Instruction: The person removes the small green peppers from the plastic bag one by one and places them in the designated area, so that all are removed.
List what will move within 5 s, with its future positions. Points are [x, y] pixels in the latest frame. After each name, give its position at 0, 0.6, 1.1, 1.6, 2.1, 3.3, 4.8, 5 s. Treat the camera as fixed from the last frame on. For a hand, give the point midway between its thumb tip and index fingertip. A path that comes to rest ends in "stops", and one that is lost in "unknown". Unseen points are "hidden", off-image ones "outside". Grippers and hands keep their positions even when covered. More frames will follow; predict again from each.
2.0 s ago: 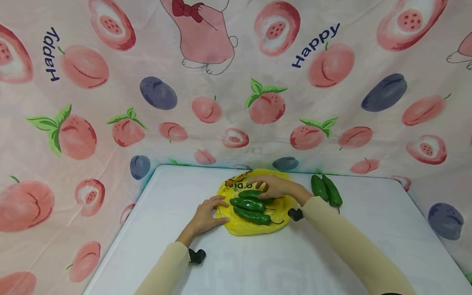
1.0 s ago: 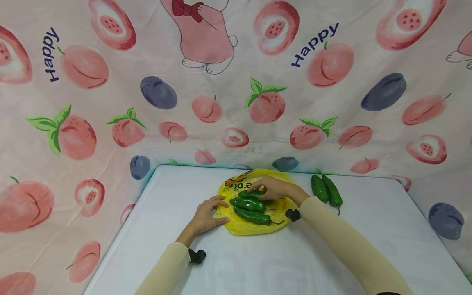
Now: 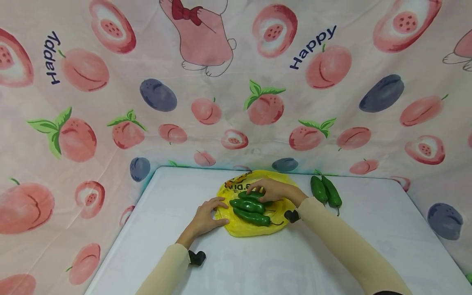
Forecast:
small green pepper: [254, 197] [255, 193] [256, 189] [251, 185] [250, 185] [277, 182] [338, 189] [342, 190]
right hand: [254, 198] [255, 194] [255, 189] [250, 183] [249, 183] [276, 180] [337, 186] [341, 187]

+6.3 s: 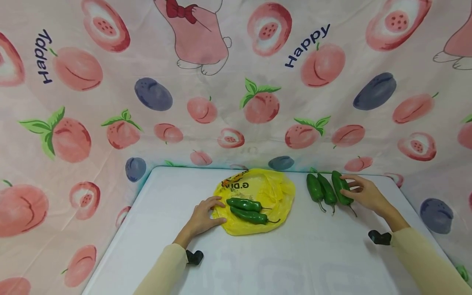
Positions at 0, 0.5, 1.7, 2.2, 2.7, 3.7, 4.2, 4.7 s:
right hand: [341, 184] [341, 183] [338, 186] [338, 186] [339, 186] [341, 174] [336, 163] [329, 164]

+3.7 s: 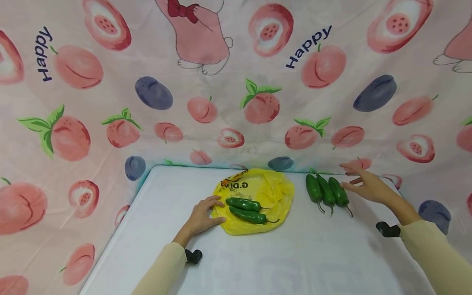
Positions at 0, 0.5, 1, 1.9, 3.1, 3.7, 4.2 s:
right hand: [340, 175] [336, 164] [328, 165] [294, 170] [251, 187] [242, 196] [239, 200]

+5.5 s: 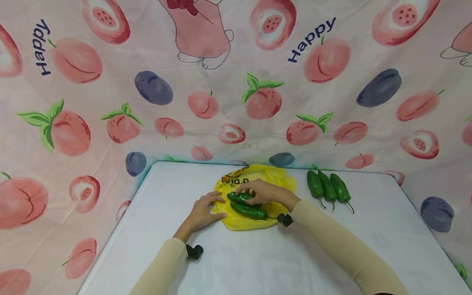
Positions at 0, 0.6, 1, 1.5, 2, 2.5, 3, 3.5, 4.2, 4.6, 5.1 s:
small green pepper: [243, 199] [244, 196] [246, 191] [249, 187] [257, 187] [267, 189] [282, 194] [298, 201] [315, 212] [320, 216] [321, 217]
right hand: [242, 199] [243, 197] [245, 191] [248, 186] [256, 185] [266, 188] [282, 193] [299, 200] [316, 209] [321, 212] [323, 212]

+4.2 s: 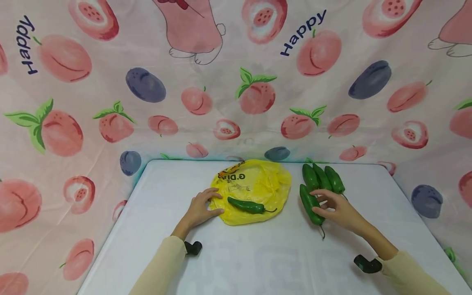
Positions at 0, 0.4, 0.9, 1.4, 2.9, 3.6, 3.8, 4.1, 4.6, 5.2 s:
small green pepper: [310, 205] [319, 209] [321, 208] stops
right hand: [311, 202] [316, 204] [318, 204] [318, 205] [316, 205] [321, 202] [323, 200] [323, 196] [318, 195] [300, 191]

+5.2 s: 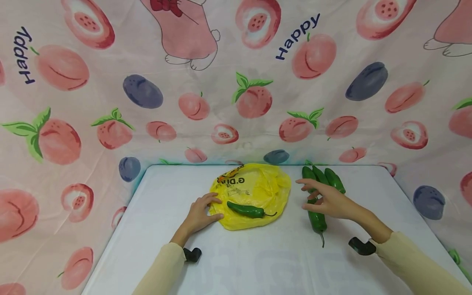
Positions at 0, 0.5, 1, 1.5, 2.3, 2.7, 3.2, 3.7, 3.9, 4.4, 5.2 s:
small green pepper: [246, 211] [246, 211] [246, 211] [246, 211] [246, 211] [244, 209] [245, 208] [245, 208] [246, 208] [245, 204] [255, 197]
right hand: [299, 194] [288, 193] [275, 195] [261, 197] [244, 204] [244, 208] [244, 209] [244, 210] [244, 209] [244, 206] [253, 198]

